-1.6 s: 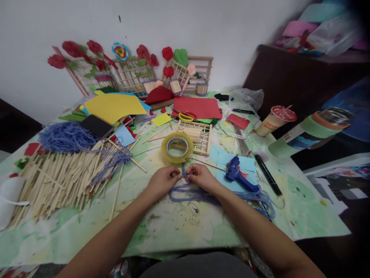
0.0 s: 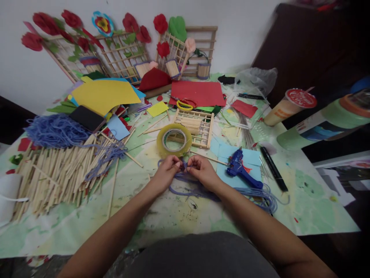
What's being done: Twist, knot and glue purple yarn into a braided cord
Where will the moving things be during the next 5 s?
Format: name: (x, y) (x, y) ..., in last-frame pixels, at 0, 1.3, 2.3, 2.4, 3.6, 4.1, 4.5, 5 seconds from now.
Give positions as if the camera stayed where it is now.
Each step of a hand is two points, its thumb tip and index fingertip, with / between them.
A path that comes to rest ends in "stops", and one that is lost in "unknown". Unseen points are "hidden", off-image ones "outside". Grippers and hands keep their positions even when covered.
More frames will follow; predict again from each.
purple yarn strands being braided: (184, 177) (182, 176) (183, 182) (183, 183) (180, 180) (181, 186) (184, 187) (183, 188)
left hand: (183, 164)/(180, 164) (185, 166)/(183, 167) (135, 165)/(134, 163) (132, 165)/(130, 161) (182, 175)/(184, 173) (184, 185)/(185, 186) (185, 188)/(184, 187) (188, 199)/(187, 182)
right hand: (187, 170)/(189, 167) (191, 166)/(187, 165) (190, 169)/(189, 164) (190, 169)/(189, 164) (186, 174)/(185, 172) (185, 175)/(188, 178) (180, 176)/(187, 179) (188, 185)/(185, 179)

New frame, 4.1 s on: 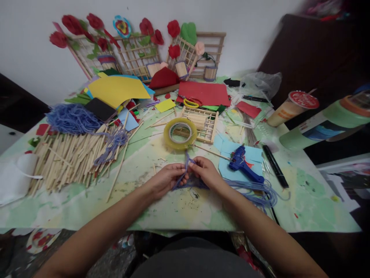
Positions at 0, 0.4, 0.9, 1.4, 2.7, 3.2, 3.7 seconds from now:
purple yarn strands being braided: (185, 173) (188, 175) (187, 176) (186, 175) (187, 184) (187, 189) (187, 169)
left hand: (188, 171)/(188, 173) (188, 176)/(188, 175) (191, 185)/(190, 171) (188, 180)/(189, 177) (142, 163)/(146, 162) unknown
right hand: (189, 164)/(192, 168) (184, 164)/(191, 168) (191, 174)/(189, 167) (188, 171)/(189, 168) (199, 169)/(197, 162) (199, 170)/(198, 163) (195, 178)/(193, 172)

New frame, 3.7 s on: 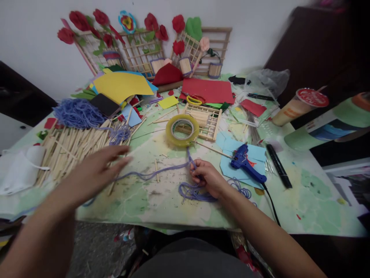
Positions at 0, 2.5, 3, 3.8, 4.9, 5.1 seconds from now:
purple yarn strands being braided: (188, 165) (186, 158) (185, 159) (195, 166) (197, 168) (198, 168)
left hand: (142, 162)/(144, 154) (173, 148)/(167, 148) (172, 148)/(166, 147) (199, 169)/(198, 167) (200, 176)/(199, 172) (199, 175)/(199, 172)

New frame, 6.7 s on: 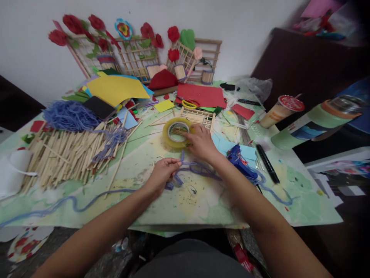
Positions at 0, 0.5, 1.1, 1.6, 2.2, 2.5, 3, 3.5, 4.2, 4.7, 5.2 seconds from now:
purple yarn strands being braided: (183, 168) (180, 167) (180, 167) (175, 169) (176, 171) (180, 168) (183, 166) stops
roll of yellowish clear tape: (177, 134) (186, 119) (190, 124) (184, 135) stops
wooden stick lattice panel: (198, 120) (198, 120) (198, 120) (198, 120) (198, 120) (198, 120) (198, 120) (198, 120) (194, 95) (198, 86) (189, 88)
left hand: (183, 162)/(180, 164) (181, 151)/(179, 152) (179, 151)/(175, 153) (179, 154)/(172, 160) (178, 153)/(173, 159) (178, 151)/(174, 158) (178, 152)/(174, 158) (177, 151)/(176, 158) (177, 151)/(179, 154) stops
right hand: (188, 146)/(184, 136) (191, 134)/(189, 129) (191, 139)/(190, 135) (189, 147)/(187, 146) (193, 147)/(190, 148) (192, 146)/(188, 140) (212, 147)/(212, 149) unknown

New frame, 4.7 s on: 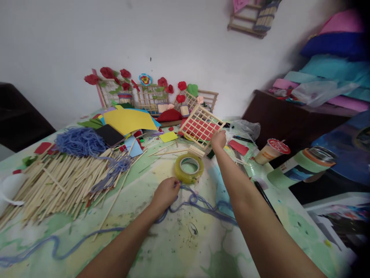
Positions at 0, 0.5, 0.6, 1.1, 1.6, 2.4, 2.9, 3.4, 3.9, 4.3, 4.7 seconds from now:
purple yarn strands being braided: (186, 202) (185, 202) (185, 203) (184, 202) (179, 199) (175, 200) (175, 199) (181, 193) (173, 200) stops
wooden stick lattice panel: (202, 127) (195, 128) (192, 132) (186, 147) stops
left hand: (178, 184)/(179, 186) (179, 184)/(180, 187) (179, 184)/(180, 187) (179, 184)/(180, 188) (180, 183)/(177, 190) (180, 182)/(173, 188) (179, 185)/(174, 187) (179, 185)/(174, 187) (179, 184)/(174, 186) (178, 187)/(174, 187) (174, 191)/(173, 189)
right hand: (216, 132)/(219, 134) (205, 140)/(206, 141) (205, 141)/(205, 142) (202, 156)/(206, 154) (189, 184)/(188, 184) (183, 191)/(186, 191) (189, 189)/(188, 190) unknown

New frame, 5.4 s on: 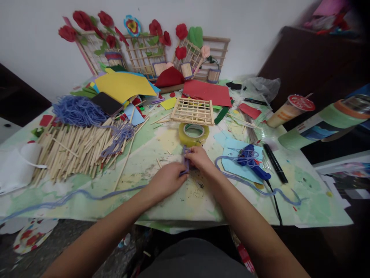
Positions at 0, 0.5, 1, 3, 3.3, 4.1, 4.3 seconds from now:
purple yarn strands being braided: (186, 164) (186, 185) (184, 177) (198, 170) (190, 170) (186, 169) (185, 168)
left hand: (187, 176)/(185, 180) outside (186, 149)/(184, 149) (188, 152)/(184, 155) (189, 156)/(184, 155) (187, 158)/(184, 157) (188, 159)/(184, 157)
right hand: (186, 157)/(186, 159) (187, 157)/(187, 154) (189, 157)/(188, 153) (291, 146)/(294, 145) (197, 152)/(195, 151) (187, 156)/(189, 162) (184, 153)/(186, 162)

